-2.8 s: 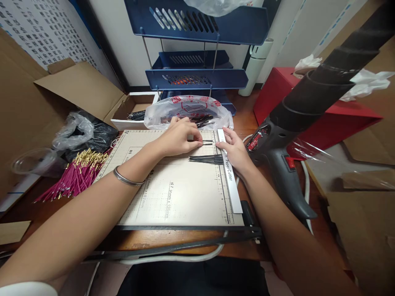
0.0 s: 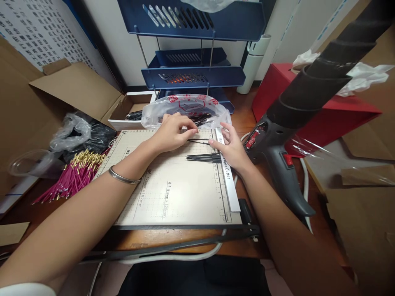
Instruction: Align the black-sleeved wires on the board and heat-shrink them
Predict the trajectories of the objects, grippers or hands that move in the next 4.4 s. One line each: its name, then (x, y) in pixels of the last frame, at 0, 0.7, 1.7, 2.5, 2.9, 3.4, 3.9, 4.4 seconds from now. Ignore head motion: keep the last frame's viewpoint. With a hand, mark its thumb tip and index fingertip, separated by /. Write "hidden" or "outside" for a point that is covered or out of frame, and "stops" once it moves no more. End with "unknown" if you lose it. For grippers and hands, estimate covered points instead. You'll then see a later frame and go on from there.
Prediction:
left hand: (197, 130)/(195, 135) (202, 142)/(197, 145) (202, 142)/(199, 145) (203, 142)/(200, 145) (203, 136)/(199, 138) stops

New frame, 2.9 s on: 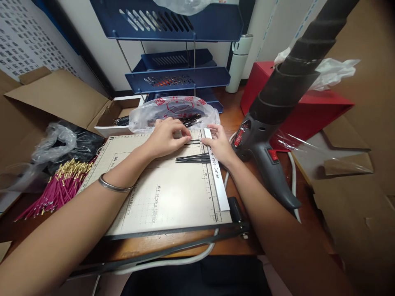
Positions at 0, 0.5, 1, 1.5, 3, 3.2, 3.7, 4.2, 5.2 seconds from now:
left hand: (192, 137)/(188, 140) (192, 138)/(189, 140) (191, 138)/(188, 141) (191, 139)/(188, 141) (191, 143)/(187, 147) (191, 143)/(187, 147) (195, 146)/(191, 148) (191, 143)/(189, 146) (192, 142)/(189, 146)

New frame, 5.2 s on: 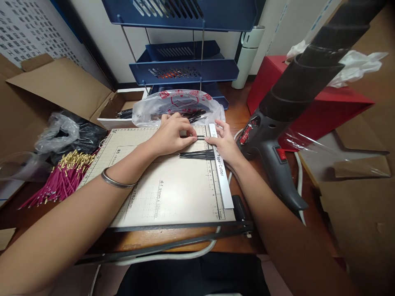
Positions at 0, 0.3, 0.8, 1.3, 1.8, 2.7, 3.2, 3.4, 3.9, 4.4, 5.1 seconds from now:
black-sleeved wire: hidden hidden hidden hidden hidden (198, 151) (196, 148) (194, 145) (194, 144) stops
left hand: (196, 138)/(193, 142) (197, 138)/(193, 142) (197, 137)/(193, 140) (197, 134)/(195, 136) (197, 134)/(195, 137) (203, 149)/(199, 151) (198, 146)/(195, 150) (194, 144)/(191, 148) (195, 142)/(191, 145) (195, 141)/(192, 144) (198, 141)/(195, 144)

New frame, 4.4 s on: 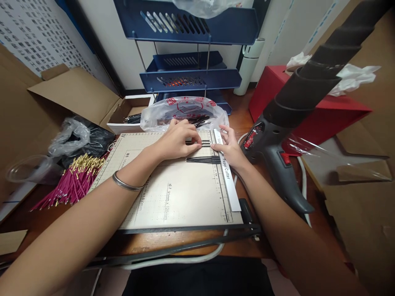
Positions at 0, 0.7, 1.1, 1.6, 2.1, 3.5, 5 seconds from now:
bunch of black-sleeved wires: (203, 160) (203, 160) (204, 160) (204, 166) (204, 171) stops
left hand: (201, 146)/(198, 148) (204, 146)/(201, 148) (208, 155)/(204, 158) (208, 163)/(203, 166) (199, 151)/(196, 153) (204, 149)/(199, 151) (214, 159)/(209, 163)

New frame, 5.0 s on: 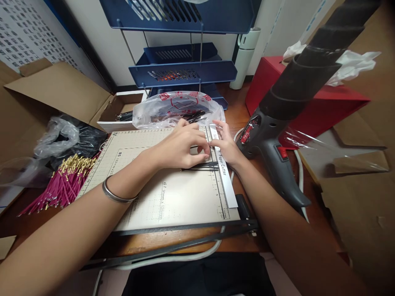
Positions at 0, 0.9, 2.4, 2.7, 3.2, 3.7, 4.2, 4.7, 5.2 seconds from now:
black-sleeved wire: hidden (195, 146) (193, 143) (194, 142) (190, 143) (196, 135) (195, 135) (188, 146) (191, 147)
black-sleeved wire: (200, 160) (196, 151) (192, 155) stops
left hand: (209, 156)/(204, 159) (200, 149)/(195, 152) (199, 139)/(200, 142) (202, 139)/(201, 140) (200, 143)/(196, 142) (198, 133)/(190, 138) (193, 124)/(188, 135) (180, 110)/(181, 125) (186, 141)/(184, 142)
right hand: (208, 143)/(212, 121) (209, 144)/(210, 123) (202, 142)/(201, 133) (205, 139)/(204, 142) (204, 143)/(203, 146) (206, 141)/(206, 144) (204, 142)/(206, 145) (199, 145)/(197, 147) (206, 140)/(205, 140)

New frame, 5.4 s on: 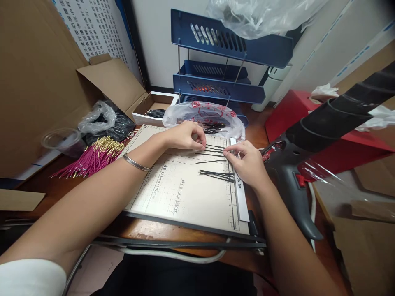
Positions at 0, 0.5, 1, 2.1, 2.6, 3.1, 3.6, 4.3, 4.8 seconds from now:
left hand: (205, 150)/(204, 150) (204, 149)/(203, 150) (205, 147)/(204, 150) (208, 149)/(203, 150) (211, 147)/(208, 149) (217, 148)/(214, 149) stops
right hand: (225, 152)/(222, 152) (225, 152)/(222, 153) (225, 152)/(221, 153) (226, 152)/(222, 152) (224, 154)/(222, 156) (227, 148)/(232, 134) (225, 151)/(229, 134) stops

